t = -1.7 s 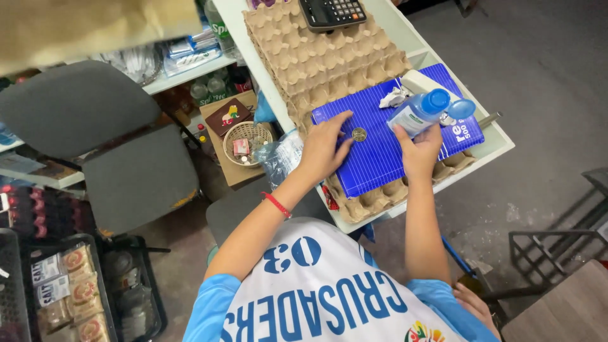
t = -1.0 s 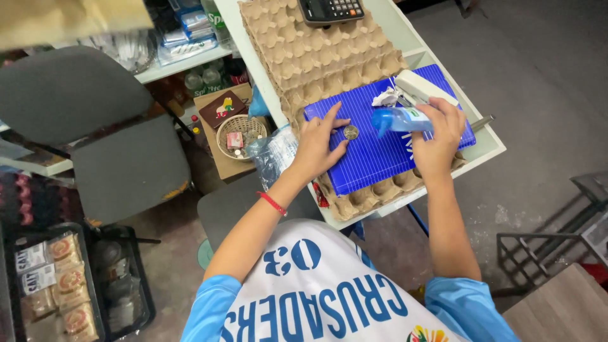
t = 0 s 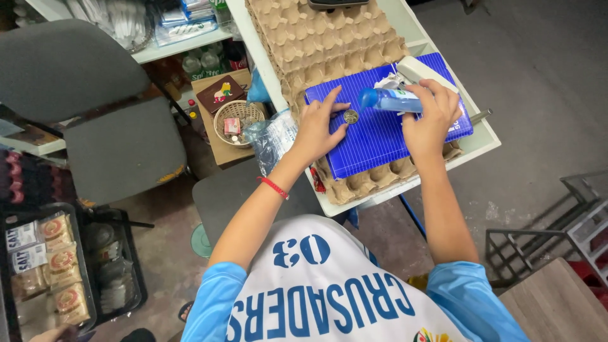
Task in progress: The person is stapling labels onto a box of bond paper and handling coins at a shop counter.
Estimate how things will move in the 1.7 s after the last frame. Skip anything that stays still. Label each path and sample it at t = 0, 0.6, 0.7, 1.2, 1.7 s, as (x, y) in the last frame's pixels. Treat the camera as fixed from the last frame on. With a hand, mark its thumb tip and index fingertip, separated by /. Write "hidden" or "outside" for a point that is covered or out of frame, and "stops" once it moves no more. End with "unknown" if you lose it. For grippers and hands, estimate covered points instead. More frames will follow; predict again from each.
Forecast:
small blue flip-cap alcohol bottle: (396, 100) (405, 110) (401, 111) (394, 104) (456, 125)
left hand: (346, 128)/(342, 86) (352, 126)/(354, 88) (351, 126)/(350, 87) (352, 128)/(345, 85) (349, 137)/(350, 114)
right hand: (408, 110)/(407, 91) (415, 114)/(414, 98) (416, 115)/(410, 99) (412, 112)/(404, 93) (461, 111)/(485, 96)

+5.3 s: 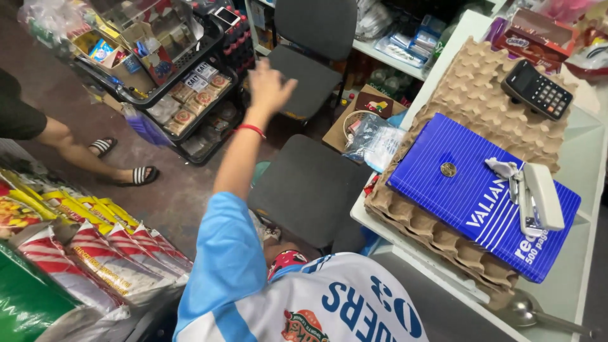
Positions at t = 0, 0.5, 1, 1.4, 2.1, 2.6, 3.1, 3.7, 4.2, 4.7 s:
tarnished coin: (448, 170) (448, 170) (444, 169) (444, 170) (444, 170) (444, 163) (470, 182) (474, 184) (471, 182) (468, 181)
white stapler: (538, 198) (538, 198) (538, 198) (538, 198) (528, 187) (530, 181) (533, 192) (562, 191) (593, 204) (561, 200)
left hand: (296, 81)/(281, 79) (440, 180)/(447, 147) (448, 176)/(463, 147) (444, 181)/(459, 149) (431, 176)/(449, 154) (436, 165)/(448, 156) (462, 182)/(475, 173) stops

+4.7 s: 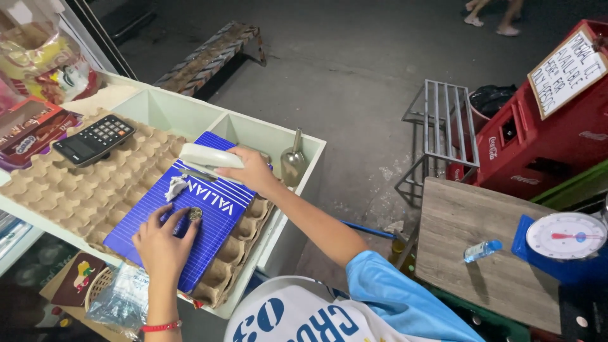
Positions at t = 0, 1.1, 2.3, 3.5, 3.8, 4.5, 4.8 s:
white stapler: (213, 160) (215, 197) (219, 190) (242, 178) (234, 185) (240, 178) (236, 185)
left hand: (198, 222)/(186, 211) (199, 219)/(190, 212) (202, 220)/(192, 213) (190, 222)/(181, 222) (189, 235)/(178, 232) (225, 226)/(190, 213) (206, 226)/(184, 213)
right hand: (214, 176)/(220, 159) (222, 201)/(218, 186) (221, 196)/(223, 180) (244, 188)/(245, 171) (237, 193)/(237, 175) (243, 189)/(245, 172) (239, 194)/(240, 176)

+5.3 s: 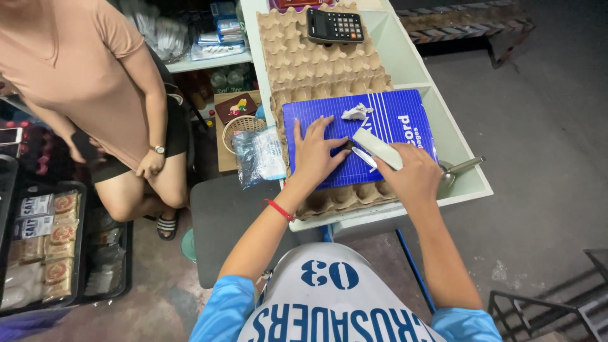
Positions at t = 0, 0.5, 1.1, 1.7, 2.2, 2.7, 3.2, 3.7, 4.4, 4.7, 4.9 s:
white stapler: (377, 150) (378, 146) (372, 144) (376, 143) (378, 143) (373, 145) (366, 142) (370, 137) stops
right hand: (374, 159)/(391, 149) (375, 155)/(390, 142) (369, 152)/(378, 133) (372, 152)/(383, 133) (373, 153)/(385, 133) (371, 156)/(379, 135) (367, 151)/(371, 129) (371, 148)/(372, 128) (371, 141)/(371, 124) stops

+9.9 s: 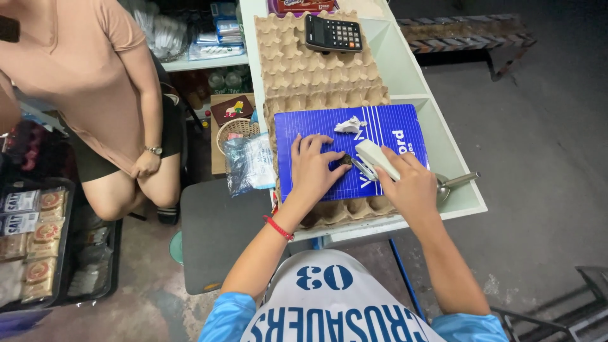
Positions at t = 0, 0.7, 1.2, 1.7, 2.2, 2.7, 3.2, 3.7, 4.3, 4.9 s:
white stapler: (377, 161) (374, 155) (375, 159) (380, 163) (388, 143) (378, 118) (393, 135) stops
crumpled white tissue: (350, 125) (350, 125) (350, 125) (350, 125) (350, 125) (350, 125) (348, 159) (352, 164) (356, 163) (346, 157)
left hand: (345, 167)/(342, 155) (345, 168)/(342, 155) (345, 168)/(342, 155) (345, 167)/(342, 154) (346, 167)/(342, 154) (346, 167)/(342, 154) (344, 167)/(339, 156) (344, 169)/(340, 157) (346, 167)/(345, 156) (320, 169)/(323, 157)
right hand: (376, 170)/(382, 150) (373, 167)/(381, 147) (374, 168)/(381, 149) (379, 171)/(386, 151) (387, 152)/(398, 133) (366, 132)/(364, 113) (356, 167)/(350, 165) (355, 162)/(351, 162) (358, 160)/(356, 156) (352, 159)/(349, 157)

